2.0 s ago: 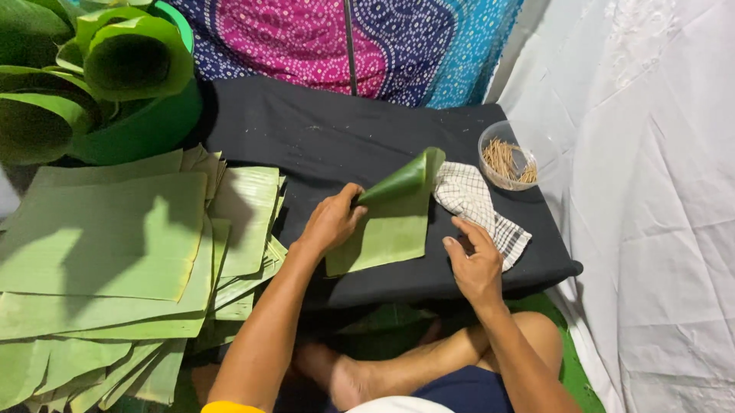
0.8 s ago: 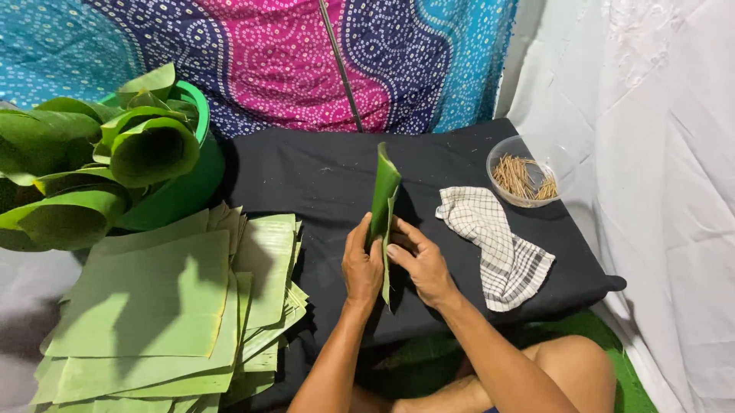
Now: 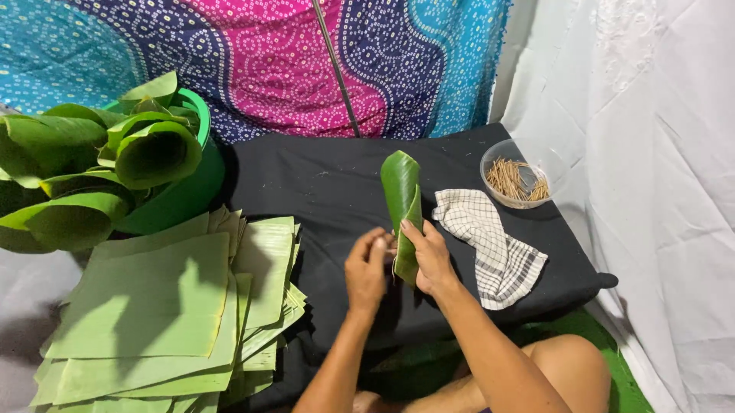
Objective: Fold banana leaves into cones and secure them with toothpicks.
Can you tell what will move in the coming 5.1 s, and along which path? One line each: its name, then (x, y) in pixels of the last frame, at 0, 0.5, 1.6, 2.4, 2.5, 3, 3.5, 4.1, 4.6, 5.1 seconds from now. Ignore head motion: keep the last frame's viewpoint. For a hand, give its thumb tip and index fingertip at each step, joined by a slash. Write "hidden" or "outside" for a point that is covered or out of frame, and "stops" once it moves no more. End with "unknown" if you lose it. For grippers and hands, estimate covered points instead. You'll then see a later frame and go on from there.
banana leaf rolled into a cone: (403, 209) (373, 230) (382, 230) (379, 244) (377, 241) (374, 246) (379, 252) (376, 249) (378, 249) (374, 243)
left hand: (385, 243)/(384, 231) (371, 207)/(371, 207) (378, 221)/(375, 227) (374, 223)/(370, 234) (376, 233)/(372, 234) (374, 256)/(375, 243) (378, 251)/(379, 249) (390, 254)/(383, 251) (396, 255)/(388, 257) (390, 250)/(380, 248)
right hand: (405, 224)/(402, 220) (370, 262)/(381, 216) (390, 247)/(399, 222) (394, 258)/(395, 234) (396, 256)/(396, 233) (402, 255)/(399, 241) (400, 251)/(398, 244) (409, 261)/(401, 235) (411, 260)/(407, 230) (414, 258)/(416, 241)

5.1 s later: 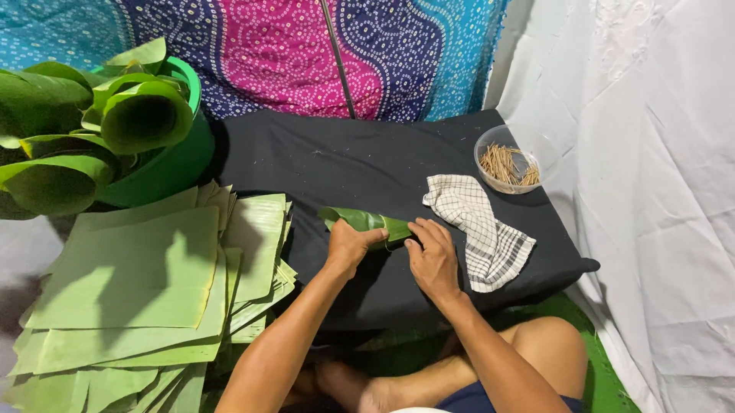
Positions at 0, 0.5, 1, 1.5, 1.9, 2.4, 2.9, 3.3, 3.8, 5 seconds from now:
banana leaf rolled into a cone: (370, 225) (372, 218) (429, 189) (437, 184) (439, 186) (437, 189) (400, 215) (361, 238) (352, 253) (353, 251)
wooden toothpick: hidden hidden hidden hidden hidden (499, 158) (445, 203) (393, 246) (386, 255) (385, 246)
left hand: (385, 233)/(375, 231) (388, 227)/(380, 228) (447, 197)/(439, 194) (455, 192)/(446, 191) (454, 196)/(443, 191) (451, 194)/(445, 194) (410, 221)/(409, 222) (376, 245)/(374, 245) (374, 260)/(369, 256) (363, 257)/(360, 256)
right hand: (410, 241)/(412, 224) (415, 236)/(417, 220) (519, 161)/(518, 156) (496, 176)/(496, 171) (501, 172)/(497, 163) (500, 162)/(502, 156) (436, 233)/(437, 225) (400, 254)/(399, 244) (392, 262)/(392, 254) (391, 251)/(392, 239)

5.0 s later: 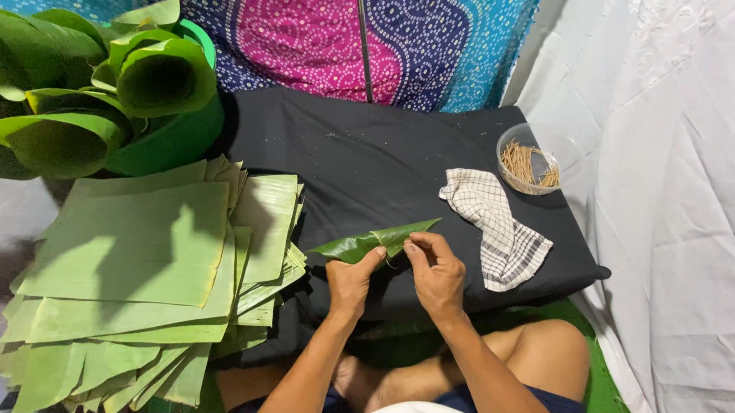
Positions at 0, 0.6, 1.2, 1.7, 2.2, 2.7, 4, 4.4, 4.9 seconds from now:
wooden toothpick: (405, 240) (401, 246) (400, 249) (401, 246) (399, 251) (396, 252) (395, 251) (396, 252) hidden
right hand: (411, 245)/(413, 234) (410, 250)/(410, 247) (408, 251)/(409, 250) (406, 255)/(405, 252) (405, 261)/(405, 255) (402, 260)/(402, 254) (400, 257)/(401, 251) (400, 255)/(401, 251) (414, 243)/(433, 230)

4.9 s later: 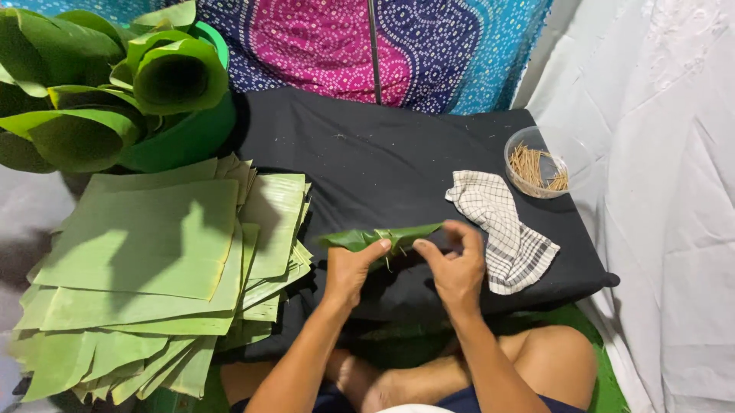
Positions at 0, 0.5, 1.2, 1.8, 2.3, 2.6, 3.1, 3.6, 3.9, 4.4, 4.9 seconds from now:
banana leaf rolled into a cone: (379, 239) (365, 223) (372, 210) (375, 223) (392, 203) (388, 203) (377, 207) (396, 255) (391, 255) stops
left hand: (386, 243)/(382, 241) (361, 218)/(358, 208) (388, 225)/(373, 211) (365, 184)/(320, 156) (367, 197)/(345, 181) (340, 175)/(330, 161) (391, 246)/(388, 224) (382, 256)/(387, 229) (375, 262)/(381, 235) (377, 268)/(381, 240) (377, 268)/(380, 237)
right hand: (420, 242)/(439, 230) (411, 248)/(409, 239) (393, 250)/(389, 237) (388, 261)/(392, 238) (407, 253)/(402, 239) (408, 255)/(401, 250) (429, 239)/(424, 211) (410, 256)/(402, 234) (433, 236)/(436, 198) (436, 234)/(429, 217) (426, 251)/(417, 214)

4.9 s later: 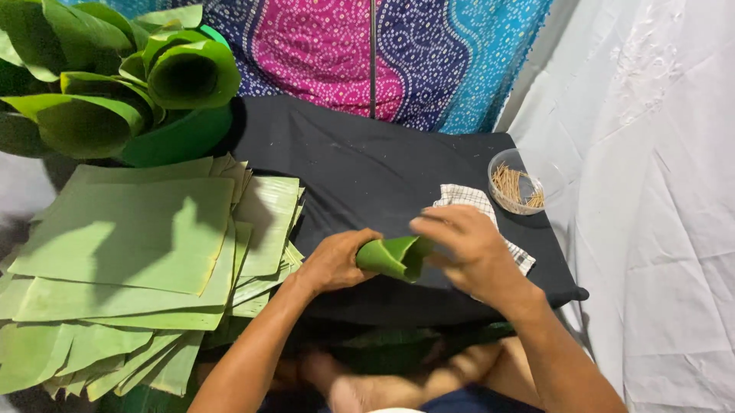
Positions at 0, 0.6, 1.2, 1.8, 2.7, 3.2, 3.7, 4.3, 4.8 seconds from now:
banana leaf rolled into a cone: (388, 256) (386, 233) (392, 235) (406, 265) (402, 220) (395, 253) (394, 289) (381, 224) (351, 209)
left hand: (376, 269)/(380, 240) (362, 242)/(370, 216) (368, 248)/(362, 221) (382, 276)/(383, 229) (390, 252)/(383, 218) (384, 251)/(377, 225) (376, 269)/(370, 261) (363, 266)/(349, 223) (325, 264)/(297, 213)
right hand: (429, 250)/(424, 215) (413, 257)/(415, 239) (428, 258)/(429, 238) (437, 253)/(422, 241) (416, 236)/(409, 224) (402, 255)/(403, 226) (392, 278)/(394, 254) (396, 270)/(393, 254) (367, 249)/(363, 232)

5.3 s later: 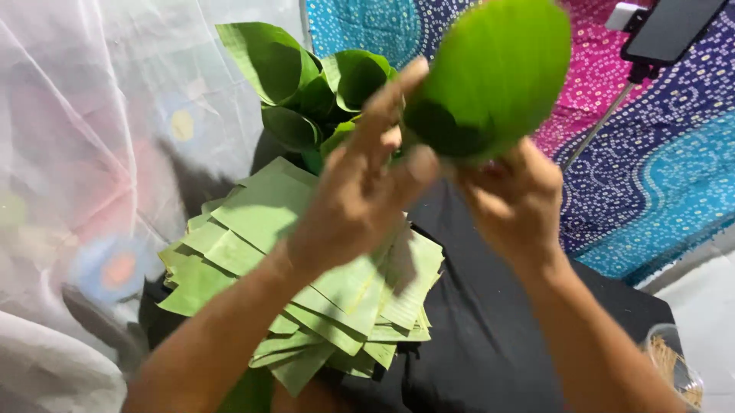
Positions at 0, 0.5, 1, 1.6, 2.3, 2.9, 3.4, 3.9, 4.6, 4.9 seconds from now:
banana leaf rolled into a cone: (482, 92) (396, 42) (380, 85) (370, 83) (370, 83) (370, 83) hidden hidden hidden hidden
flat pale green banana leaf sheet: (293, 224) (293, 224) (293, 224) (293, 224) (317, 234) (310, 224) (315, 223) (312, 259) (298, 310) (324, 311)
left hand: (435, 168)/(412, 75) (358, 45)/(357, 8) (350, 100)/(357, 63) (238, 188)/(230, 173) (255, 212)/(238, 194) (233, 198)/(233, 194) (238, 219)/(240, 210) (228, 286)/(233, 269) (212, 360)/(219, 338) (252, 384)/(247, 348)
right hand: (449, 166)/(466, 143) (394, 82)/(397, 54) (398, 112)/(402, 79) (391, 264)/(392, 254) (381, 256)/(389, 245) (396, 253)/(399, 243) (396, 256)/(400, 246) (345, 366)/(330, 365) (306, 390)/(295, 393) outside/(311, 392)

